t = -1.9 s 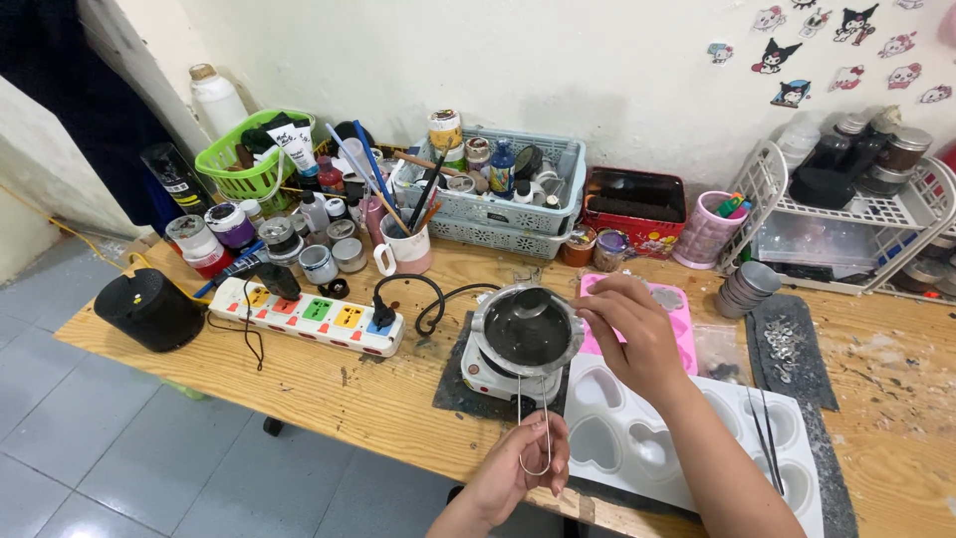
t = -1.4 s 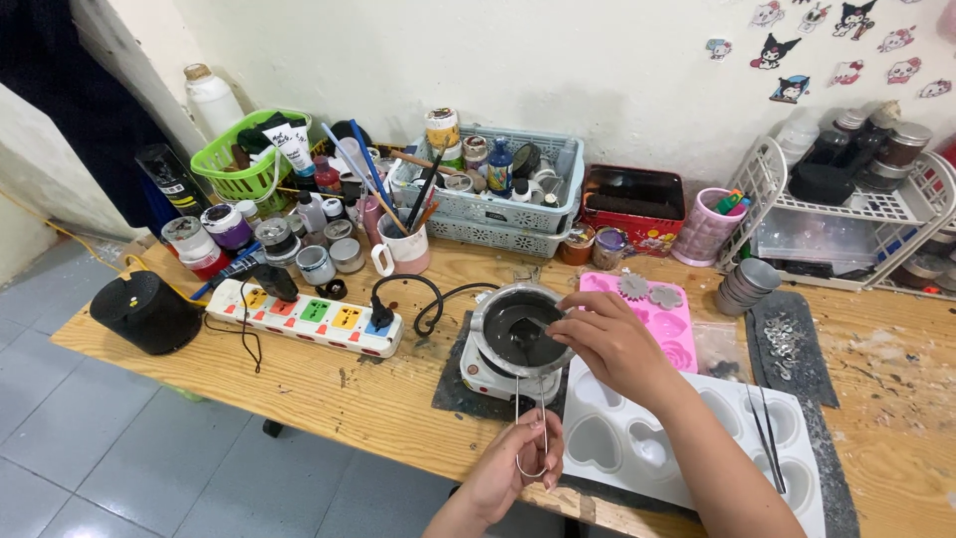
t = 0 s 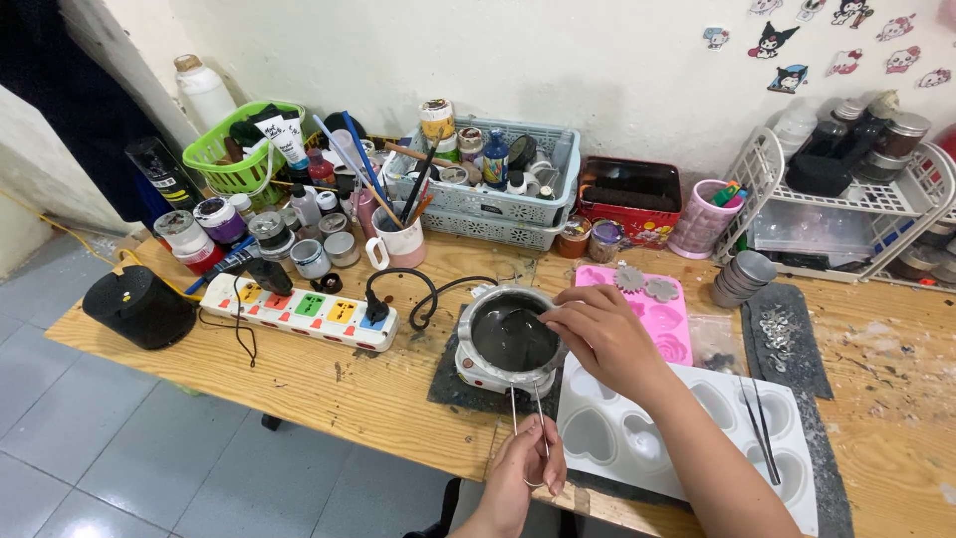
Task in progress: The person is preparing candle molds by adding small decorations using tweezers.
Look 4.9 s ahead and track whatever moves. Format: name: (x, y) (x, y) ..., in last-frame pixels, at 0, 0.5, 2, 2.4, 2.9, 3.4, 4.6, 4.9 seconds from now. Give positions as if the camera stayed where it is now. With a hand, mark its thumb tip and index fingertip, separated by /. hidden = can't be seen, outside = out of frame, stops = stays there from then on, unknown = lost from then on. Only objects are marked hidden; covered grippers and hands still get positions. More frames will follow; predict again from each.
metal spoon: (529, 318) (530, 347) (528, 321) (545, 325) (546, 319) (551, 316) (554, 326) (557, 325)
right hand: (556, 331)/(546, 317) (562, 351)/(553, 339) (559, 343)/(543, 326) (574, 337)/(564, 324) (560, 322)/(555, 316) (578, 302)/(570, 301) (568, 315)/(563, 313) (581, 303)/(571, 308)

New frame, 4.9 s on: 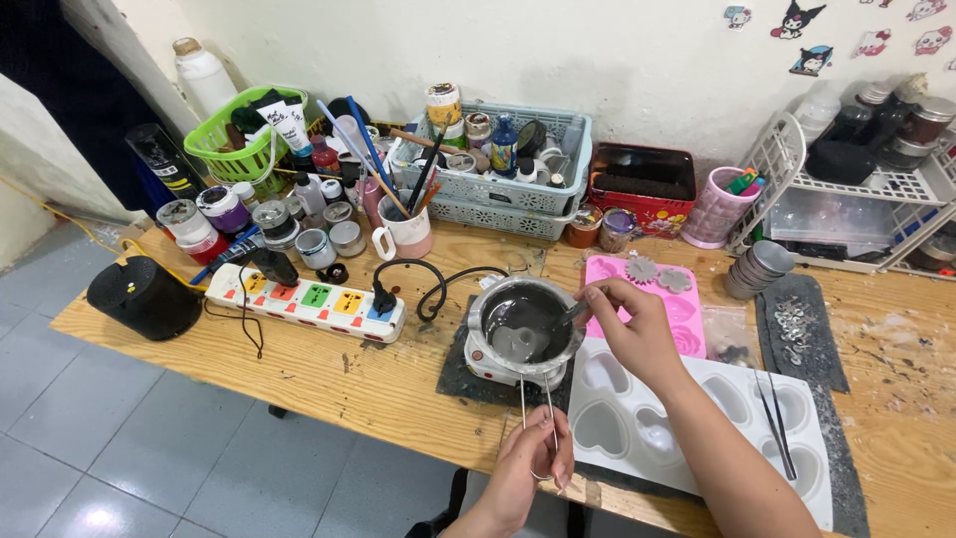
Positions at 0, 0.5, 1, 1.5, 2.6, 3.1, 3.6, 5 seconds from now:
metal melting pot with wire handle: (526, 326) (527, 327) (526, 327) (526, 327) (525, 328) (528, 329) (526, 329) (547, 327)
metal spoon: (566, 317) (553, 306) (541, 314) (549, 323) (552, 327) (549, 329) (553, 324) (597, 337)
metal tweezers: (777, 427) (777, 427) (777, 427) (777, 427) (777, 427) (777, 427) (777, 427) (781, 469)
left hand: (544, 419)/(562, 433) (544, 419)/(564, 435) (545, 420)/(563, 435) (544, 419)/(564, 435) (545, 423)/(561, 438) (547, 427)/(561, 442) (543, 423)/(560, 442) (635, 486)/(630, 460)
right hand: (591, 295)/(581, 299) (589, 305)/(584, 297) (568, 334)/(558, 316) (577, 337)/(569, 325) (580, 331)/(573, 321) (581, 333)/(573, 324) (575, 328)/(570, 318) (791, 482)/(804, 464)

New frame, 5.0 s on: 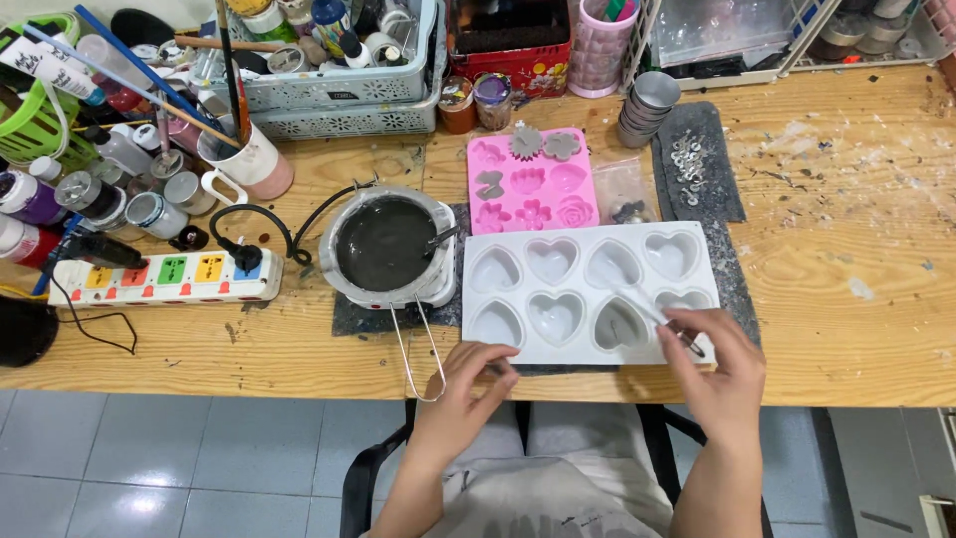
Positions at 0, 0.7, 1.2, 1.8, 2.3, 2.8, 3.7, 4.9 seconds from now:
metal tweezers: (660, 317) (576, 328) (583, 335) (592, 337) (594, 336) (594, 339) (643, 356) (614, 338)
left hand: (517, 376)/(515, 350) (559, 349)/(532, 290) (562, 348)/(529, 290) (560, 346)/(529, 291) (562, 348)/(531, 292) (562, 349)/(531, 295) (564, 329)/(569, 320) (556, 355)/(550, 317)
right hand: (662, 332)/(672, 311) (570, 334)/(573, 319) (578, 335)/(585, 327) (588, 336)/(591, 327) (590, 336)/(595, 327) (591, 339)/(593, 329) (643, 354)/(651, 350) (610, 342)/(616, 333)

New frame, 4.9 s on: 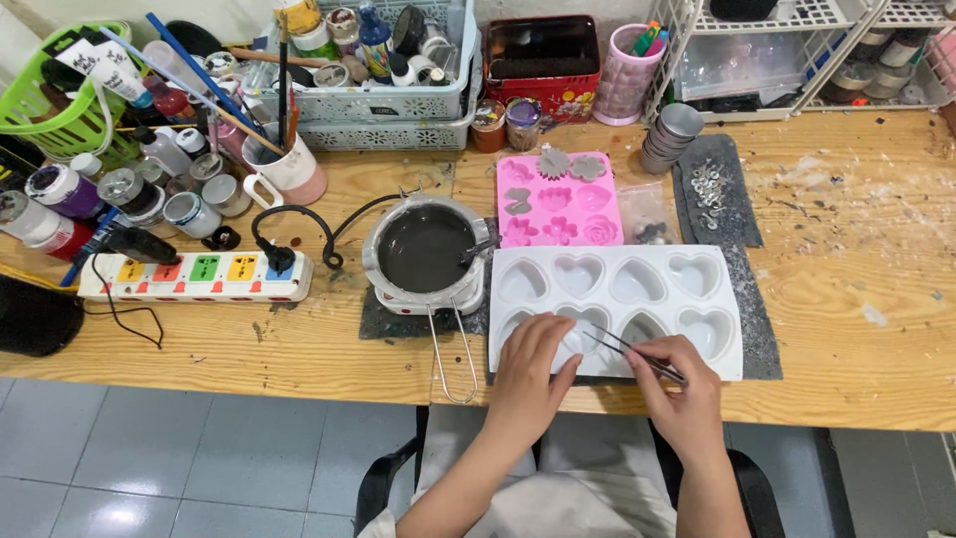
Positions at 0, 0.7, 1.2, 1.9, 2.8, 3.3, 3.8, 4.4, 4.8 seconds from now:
metal tweezers: (635, 354) (618, 348) (674, 367) (674, 350) (644, 355) (650, 357) (650, 356) (637, 346) (623, 348)
left hand: (581, 366)/(577, 329) (578, 360)/(564, 318) (590, 358)/(597, 340) (570, 338)/(571, 323) (571, 414)/(568, 403) (516, 397)/(518, 383) (422, 254)/(424, 249) (598, 459)/(602, 409) (605, 432)/(600, 373)
right hand: (632, 357)/(639, 348) (615, 349)/(622, 344) (681, 361)/(692, 370) (675, 349)/(689, 352) (642, 358)/(652, 354) (648, 359)/(659, 354) (648, 360)/(655, 355) (633, 345)/(637, 338) (615, 351)/(618, 342)

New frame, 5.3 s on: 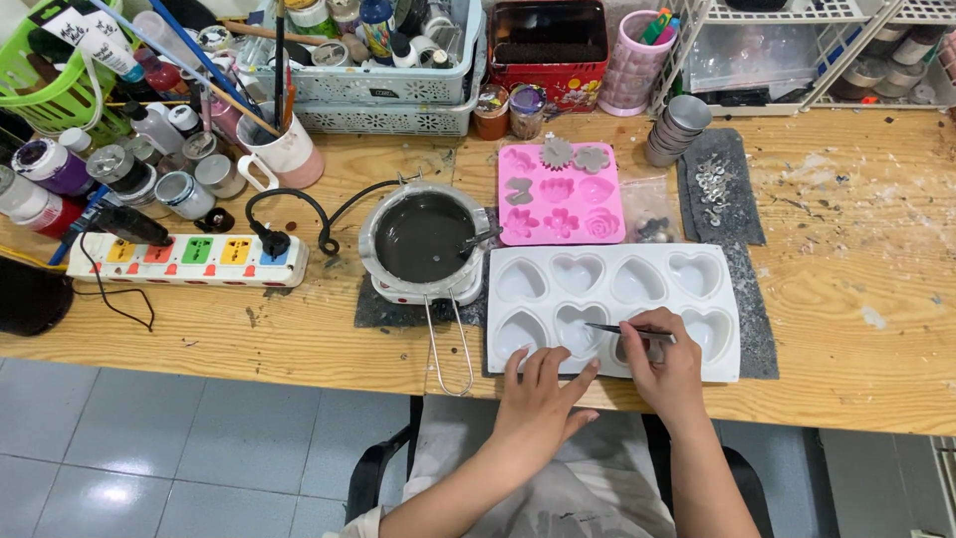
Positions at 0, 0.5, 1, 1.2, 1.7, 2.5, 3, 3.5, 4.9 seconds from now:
metal tweezers: (629, 330) (619, 335) (652, 320) (663, 319) (655, 289) (480, 214) (593, 219) (611, 286) (776, 294)
left hand: (595, 419)/(594, 362) (594, 417)/(595, 361) (593, 418)/(595, 362) (596, 421)/(593, 362) (537, 397)/(517, 342) (416, 257)/(435, 232) (445, 306)/(443, 265) (560, 357)/(539, 328) (578, 349)/(569, 334)
right hand: (623, 329)/(638, 321) (611, 331)/(621, 319) (649, 313)/(669, 305) (664, 309)/(687, 303) (662, 272)/(695, 265) (472, 215)/(485, 206) (592, 225)/(597, 209) (607, 304)/(600, 293) (733, 290)/(761, 287)

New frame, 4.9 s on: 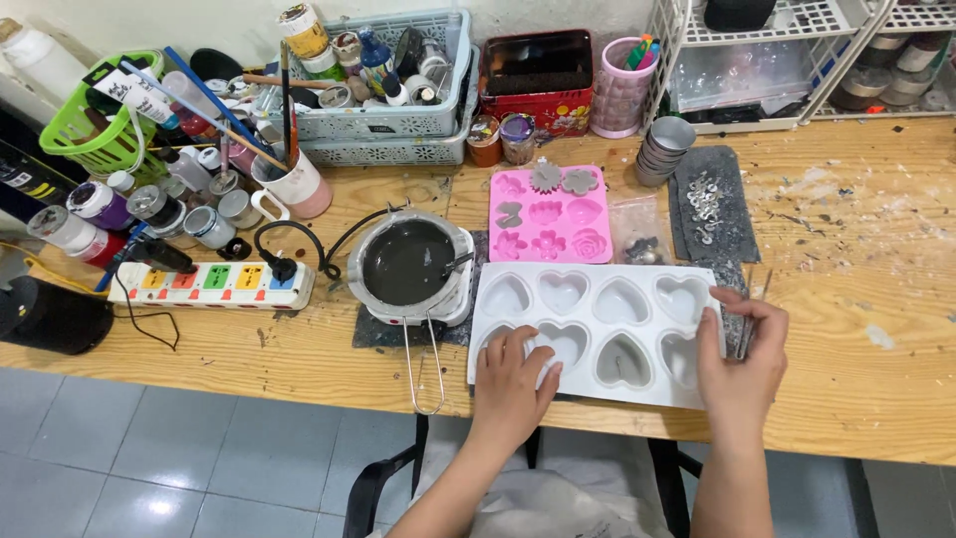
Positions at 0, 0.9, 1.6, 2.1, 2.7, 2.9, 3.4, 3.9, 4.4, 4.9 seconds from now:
metal tweezers: (748, 315) (770, 325) (771, 324) (763, 322) (749, 346) (775, 340) (739, 327) (740, 324) (753, 340) (747, 318)
left hand: (557, 370)/(549, 355) (565, 371)/(561, 362) (620, 341)/(622, 312) (619, 339)/(623, 312) (628, 342)/(628, 312) (670, 348)/(681, 318) (666, 348)/(681, 323) (666, 350)/(682, 322) (681, 345)/(692, 308) (609, 368)/(621, 342)
right hand: (707, 312)/(733, 308) (727, 325)/(764, 331) (730, 323)/(762, 330) (721, 320)/(751, 320) (725, 321)/(733, 317) (786, 342)/(783, 308) (737, 328)/(755, 316) (726, 326)/(742, 321) (753, 336)/(775, 336) (749, 317)/(756, 322)

